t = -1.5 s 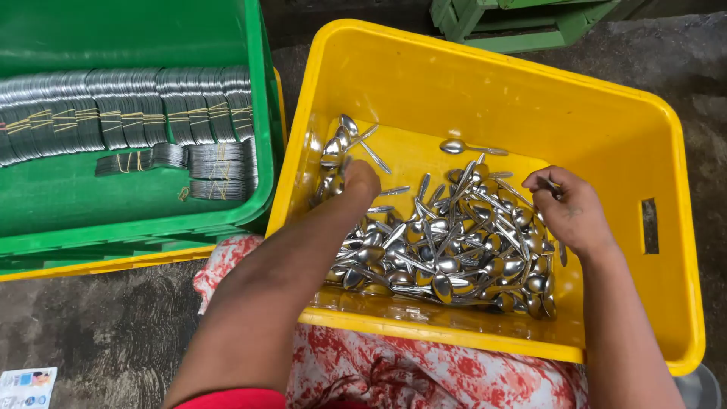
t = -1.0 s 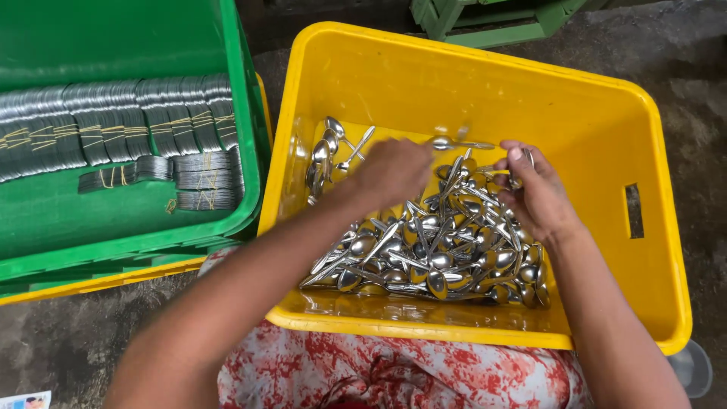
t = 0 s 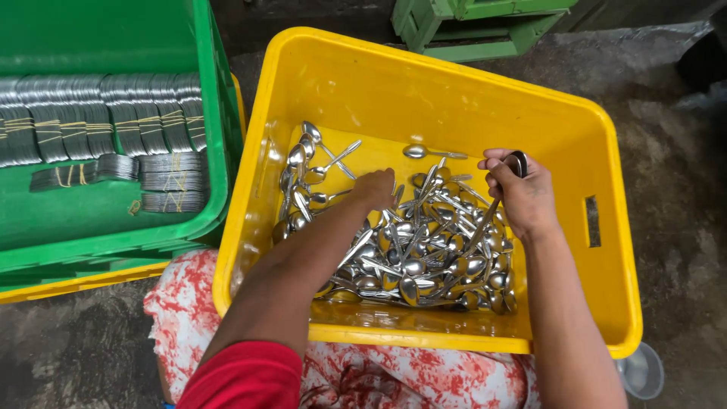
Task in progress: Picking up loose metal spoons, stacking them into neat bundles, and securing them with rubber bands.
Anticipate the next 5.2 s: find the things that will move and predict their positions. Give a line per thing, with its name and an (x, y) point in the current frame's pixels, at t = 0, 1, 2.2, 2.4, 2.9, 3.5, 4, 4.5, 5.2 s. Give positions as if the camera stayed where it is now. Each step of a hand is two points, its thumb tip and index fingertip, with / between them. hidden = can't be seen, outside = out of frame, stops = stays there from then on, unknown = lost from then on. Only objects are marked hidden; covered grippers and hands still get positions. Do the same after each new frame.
stack of metal spoons: (502, 191) (501, 221) (532, 260) (541, 262) (553, 273) (551, 267) (563, 271) (549, 258) (533, 251)
left hand: (392, 197)/(388, 181) (407, 268)/(407, 263) (367, 192)/(356, 192) (347, 196)/(347, 193) (386, 207)/(371, 206) (489, 290)/(481, 296) (385, 224)/(379, 209) (524, 286)/(500, 286) (519, 251)/(513, 281)
right hand: (493, 161)/(491, 154) (508, 200)/(510, 169) (570, 232)/(572, 221) (577, 233)/(605, 210) (595, 232)/(604, 217) (593, 233)/(602, 229) (627, 255)/(636, 238) (588, 239)/(585, 218) (561, 242)/(573, 206)

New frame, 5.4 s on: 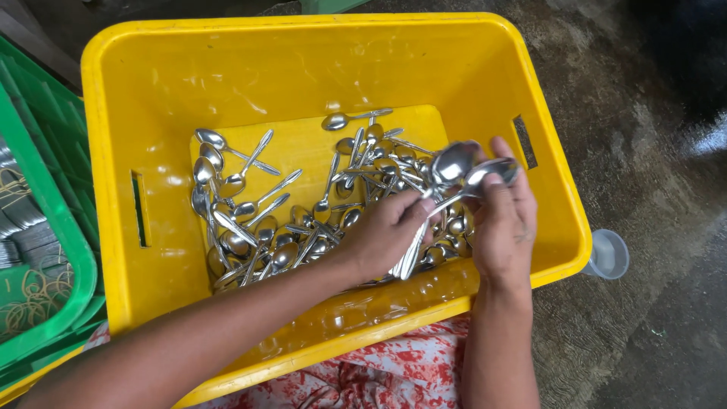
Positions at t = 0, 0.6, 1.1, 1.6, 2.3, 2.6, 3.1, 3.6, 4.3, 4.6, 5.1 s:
stack of metal spoons: (443, 202) (453, 211) (455, 220) (454, 219) (486, 208) (501, 218) (419, 214) (473, 204) (482, 206) (488, 201) (498, 215)
left hand: (428, 201)/(434, 225) (440, 230)/(435, 241) (443, 237)/(434, 239) (455, 245)/(439, 251) (452, 192)/(437, 230) (352, 227)/(331, 206) (391, 202)/(378, 218) (372, 116)/(364, 127) (421, 211)/(415, 222) (392, 148)/(388, 142) (361, 170)/(352, 169)
right hand: (494, 179)/(502, 144) (484, 169)/(489, 153) (455, 187)/(482, 167) (472, 184)/(490, 164) (520, 166)/(524, 157) (542, 167)/(556, 156) (385, 222)/(403, 183) (481, 197)/(477, 161) (483, 174)/(496, 150) (538, 180)/(545, 162) (507, 178)/(519, 166)

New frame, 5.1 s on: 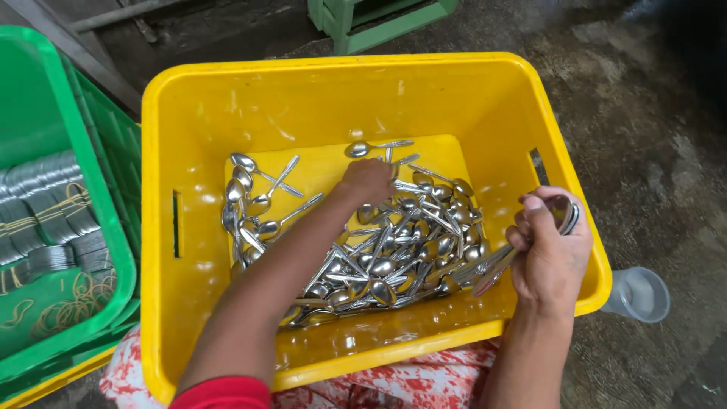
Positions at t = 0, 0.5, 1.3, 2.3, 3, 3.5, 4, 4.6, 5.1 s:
stack of metal spoons: (523, 241) (544, 227) (513, 238) (536, 240) (510, 238) (515, 238) (497, 238) (508, 248) (501, 245)
left hand: (388, 189)/(380, 188) (514, 248)/(506, 245) (371, 177)/(368, 181) (355, 191)/(358, 177) (459, 162)/(459, 160) (365, 166)/(342, 162) (472, 198)/(459, 193) (382, 204)/(382, 191) (490, 222)/(492, 226)
right hand: (532, 205)/(545, 194) (556, 215)/(562, 190) (522, 185)/(530, 178) (565, 215)/(599, 193) (505, 211)/(525, 187) (542, 207)/(555, 193) (486, 241)/(506, 211) (521, 214)/(535, 210) (509, 227)/(522, 212)

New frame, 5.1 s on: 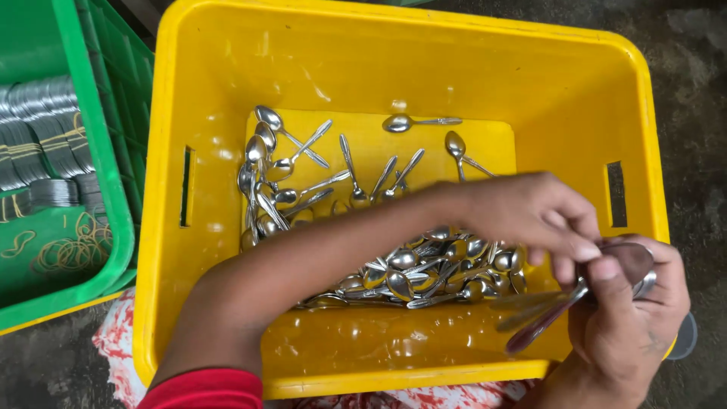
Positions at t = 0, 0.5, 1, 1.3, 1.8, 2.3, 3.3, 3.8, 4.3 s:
stack of metal spoons: (585, 286) (598, 287) (579, 297) (599, 284) (581, 278) (586, 292) (561, 294) (553, 287) (584, 310)
left hand: (583, 260)/(578, 262) (394, 116)/(396, 113) (654, 291)/(615, 271) (446, 178)/(444, 161) (534, 207)/(527, 198) (475, 184)/(464, 178) (406, 197)/(404, 188) (454, 191)/(438, 194) (513, 239)/(465, 235)
right hand: (604, 268)/(621, 252) (621, 247)/(649, 251) (589, 274)/(613, 251) (632, 257)/(692, 237) (554, 262)/(595, 246) (612, 274)/(664, 231) (564, 264)/(616, 254) (548, 268)/(590, 251) (655, 277)/(662, 250)

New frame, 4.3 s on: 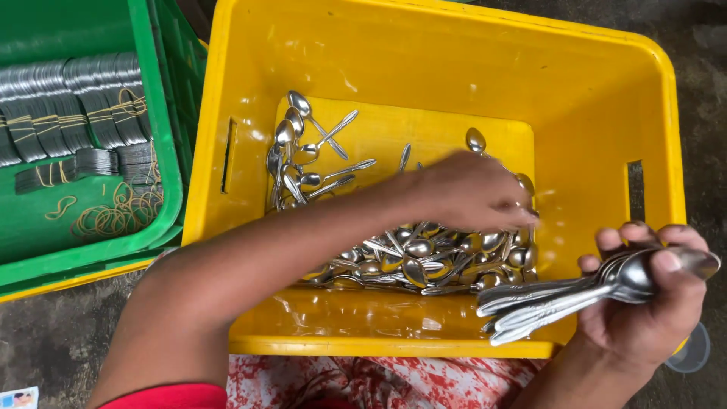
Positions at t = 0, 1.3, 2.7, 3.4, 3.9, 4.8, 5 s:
stack of metal spoons: (596, 290) (583, 297) (552, 295) (559, 298) (527, 287) (488, 260) (489, 250)
left hand: (531, 223)/(484, 218) (362, 201)/(368, 184) (324, 330)/(317, 278) (394, 173)/(384, 167) (539, 202)/(535, 190) (474, 173)/(454, 175) (511, 207)/(472, 210)
right hand: (668, 259)/(676, 234) (646, 267)/(675, 247) (642, 270)/(646, 249) (609, 271)/(635, 250) (567, 270)/(615, 249) (462, 245)/(515, 219) (455, 229)/(512, 211)

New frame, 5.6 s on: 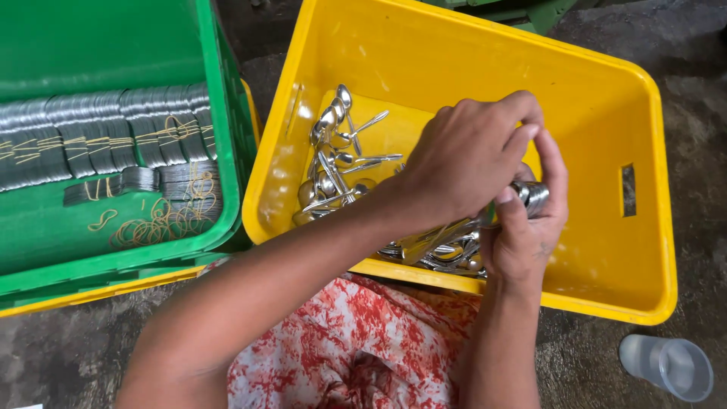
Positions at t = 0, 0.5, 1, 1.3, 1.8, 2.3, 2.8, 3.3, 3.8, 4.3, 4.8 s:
stack of metal spoons: (500, 210) (518, 219) (543, 226) (534, 214) (535, 219) (545, 225) (490, 217) (538, 223) (533, 220) (530, 227) (529, 237)
metal spoon: hidden hidden hidden hidden hidden hidden hidden (412, 153) (471, 160) hidden hidden
left hand: (527, 127)/(527, 134) (391, 159)/(376, 157) (383, 156)/(375, 153) (535, 177)/(519, 181) (442, 156)/(445, 138) (383, 194)/(393, 182) (493, 160)/(507, 147) (403, 177)/(413, 170) (472, 160)/(472, 171) (522, 239)/(484, 227) (465, 242)/(457, 229)
right hand: (503, 191)/(537, 132) (579, 194)/(601, 165) (623, 193)/(624, 180) (538, 191)/(583, 174) (610, 197)/(623, 177) (591, 205)/(609, 180) (453, 212)/(493, 189) (592, 202)/(613, 186) (574, 194)/(597, 178) (561, 203)/(579, 194) (579, 208)/(595, 204)

